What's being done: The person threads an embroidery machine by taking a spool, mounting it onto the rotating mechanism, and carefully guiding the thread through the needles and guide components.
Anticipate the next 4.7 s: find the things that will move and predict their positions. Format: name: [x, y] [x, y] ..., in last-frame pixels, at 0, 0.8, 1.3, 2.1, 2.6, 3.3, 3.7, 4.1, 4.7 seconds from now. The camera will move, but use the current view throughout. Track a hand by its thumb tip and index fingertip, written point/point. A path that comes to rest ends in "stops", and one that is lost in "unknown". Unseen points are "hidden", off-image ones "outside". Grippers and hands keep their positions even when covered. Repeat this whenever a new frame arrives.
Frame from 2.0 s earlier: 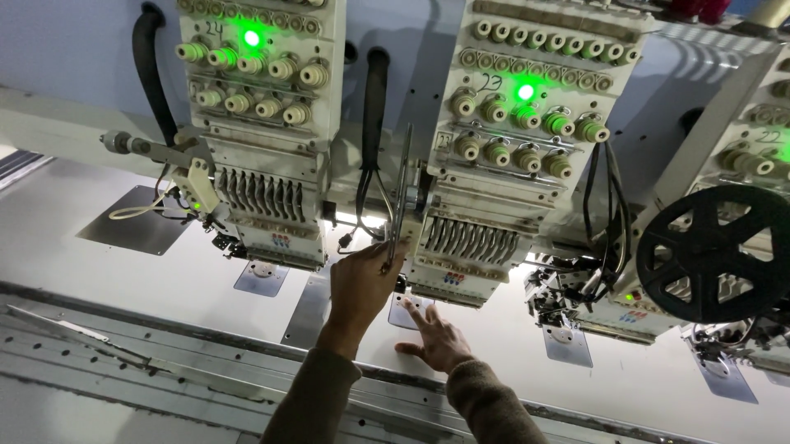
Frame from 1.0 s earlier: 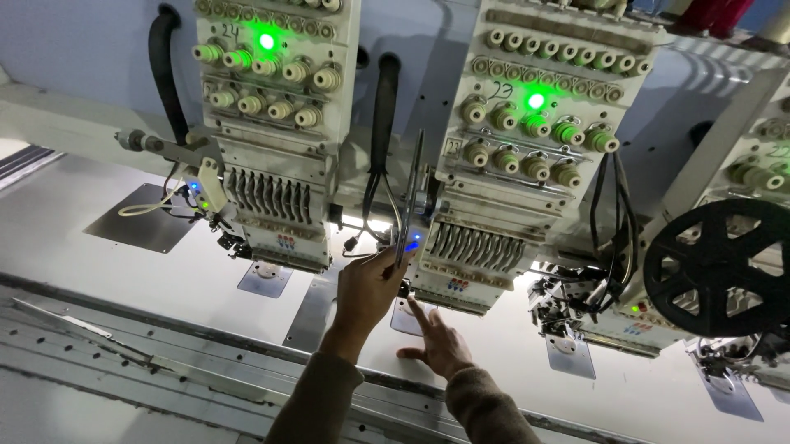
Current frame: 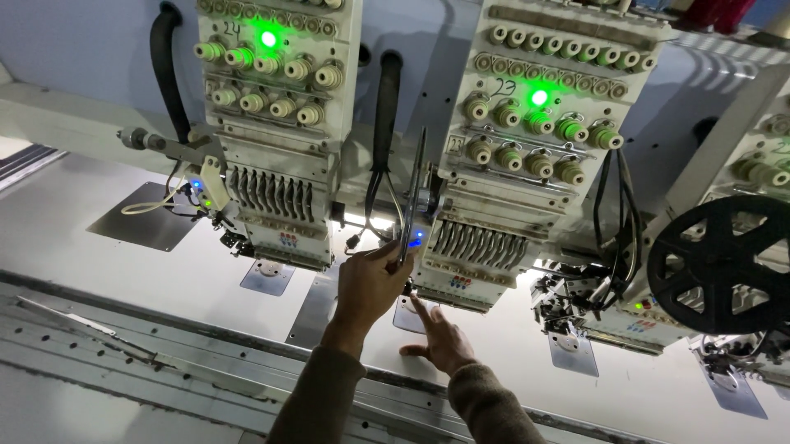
left hand: [416, 256]/[411, 255] [416, 258]/[415, 242] [412, 253]/[417, 239] [412, 255]/[420, 236] [418, 332]/[425, 304] outside outside outside outside
right hand: [398, 350]/[413, 295] [399, 352]/[414, 293] [400, 351]/[417, 295] [400, 351]/[413, 304] [426, 370]/[433, 331] outside outside outside outside

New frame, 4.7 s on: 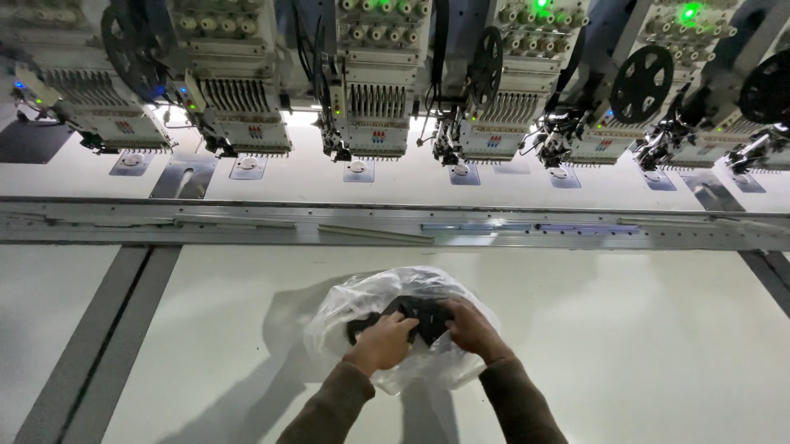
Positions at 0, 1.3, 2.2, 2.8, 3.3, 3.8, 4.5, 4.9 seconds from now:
black spoked spool reel: hidden hidden [427, 302] [404, 288] [410, 300] [423, 290] [408, 264] [396, 250]
black spoked spool reel: [374, 332] [368, 343] [370, 345] [379, 352] stops
black spool reel: [423, 318] [445, 349] stops
translucent white plastic bag: [407, 328] [399, 334] [444, 374] stops
left hand: [409, 341]/[417, 320] [396, 374]/[401, 328] [402, 303]/[396, 313] [382, 290]/[364, 285] [393, 318]/[380, 303] [378, 307]/[385, 302] [372, 291]/[371, 277] [347, 295]/[350, 275]
right hand: [451, 323]/[432, 304] [417, 286]/[414, 280] [419, 286]/[431, 292] [417, 258]/[415, 258] [422, 272]/[415, 262] [433, 270]/[430, 244] [427, 249]/[429, 219] [412, 239]/[417, 202]

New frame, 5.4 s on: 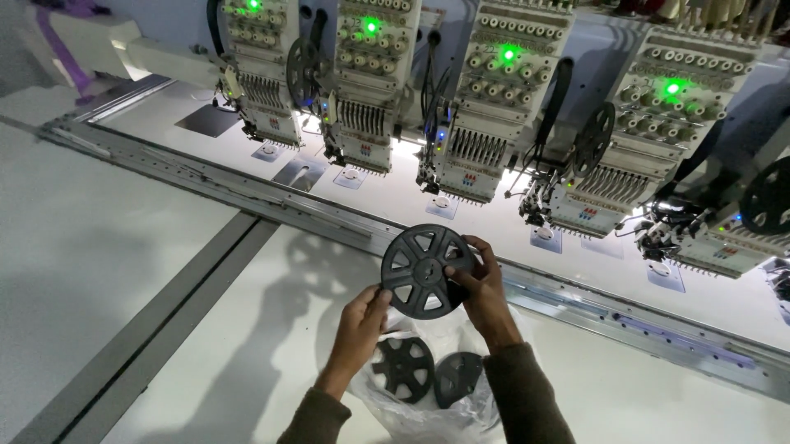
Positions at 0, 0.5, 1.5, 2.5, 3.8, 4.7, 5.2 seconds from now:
black spoked spool reel: [428, 271] [424, 292] [420, 305] [414, 306] [426, 291] [398, 281] [293, 247]
left hand: [388, 297]/[398, 297] [382, 295]/[393, 294] [397, 304]/[402, 311] [400, 309]/[399, 303] [389, 297]/[395, 283] [367, 308]/[380, 302] [291, 254]/[305, 263]
right hand: [447, 270]/[463, 240] [446, 278]/[449, 251] [426, 295]/[427, 282] [421, 296]/[420, 280] [438, 276]/[445, 245] [409, 260]/[411, 234] [296, 222]/[299, 210]

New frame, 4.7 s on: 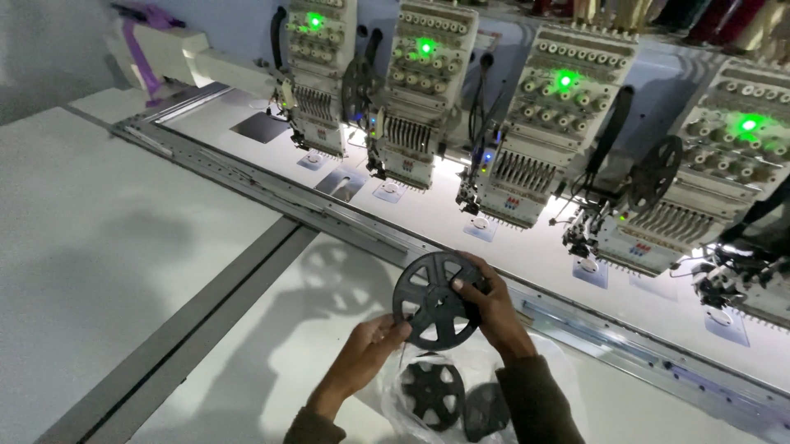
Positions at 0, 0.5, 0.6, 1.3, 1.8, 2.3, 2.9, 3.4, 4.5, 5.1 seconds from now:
black spoked spool reel: [439, 301] [337, 257] [317, 241] [271, 184] [262, 145] [248, 107] [244, 77] [262, 64] [267, 68] [269, 67]
left hand: [408, 326]/[419, 321] [335, 263]/[347, 273] [316, 247]/[316, 264] [265, 177]/[271, 185] [257, 146]/[264, 149] [246, 107]/[250, 112] [244, 80]/[249, 87] [261, 69]/[267, 77] [263, 64]/[267, 58] [259, 105]/[279, 123]
right hand: [454, 281]/[455, 254] [342, 232]/[345, 220] [321, 218]/[324, 206] [278, 169]/[280, 164] [267, 131]/[271, 127] [269, 83]/[264, 73] [272, 77]/[275, 73] [269, 81]/[263, 70] [259, 114]/[260, 117] [268, 128]/[267, 137]

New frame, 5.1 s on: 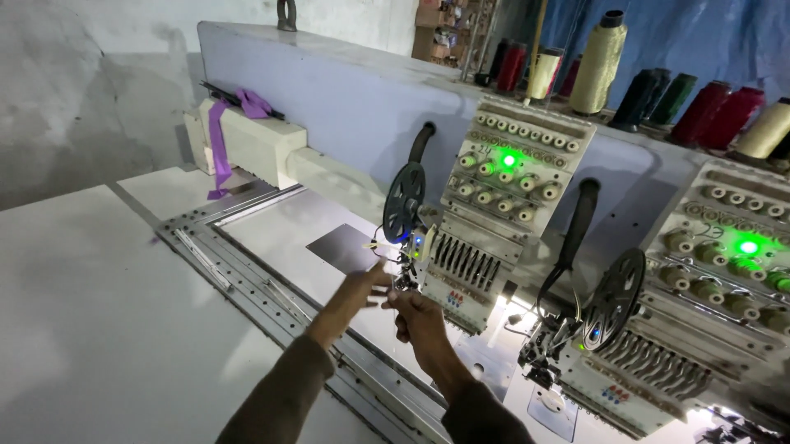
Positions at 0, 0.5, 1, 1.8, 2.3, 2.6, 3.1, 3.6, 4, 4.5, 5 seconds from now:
left hand: [384, 258]/[400, 281] [403, 307]/[400, 316] [397, 320]/[394, 325] [388, 316]/[387, 317] [387, 308]/[387, 309] [392, 305]/[391, 306] [383, 296]/[382, 302] [386, 297]/[385, 299] [389, 302]/[388, 304] stops
right hand: [392, 294]/[385, 307] [395, 320]/[387, 334] [397, 333]/[390, 346] [395, 328]/[390, 331] [391, 316]/[391, 322] [393, 310]/[393, 316] [391, 317]/[401, 296] [398, 316]/[403, 295] [397, 318]/[403, 295] [398, 312]/[395, 311] [394, 309]/[389, 315]

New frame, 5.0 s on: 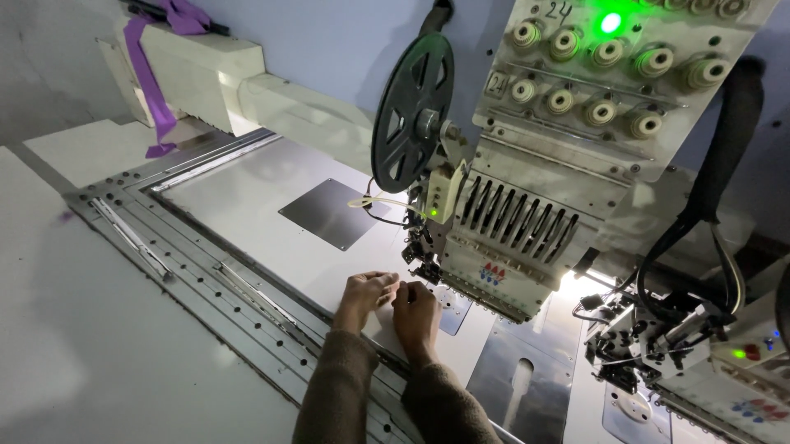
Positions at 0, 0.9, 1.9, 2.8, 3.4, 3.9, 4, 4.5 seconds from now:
left hand: [397, 276]/[394, 279] [395, 259]/[394, 263] [396, 260]/[397, 264] [399, 257]/[398, 263] stops
right hand: [402, 285]/[396, 292] [401, 290]/[401, 291] [402, 291]/[399, 292] [403, 289]/[399, 290] [403, 289]/[399, 291] [402, 285]/[400, 290] [405, 280]/[401, 287] [410, 270]/[406, 283]

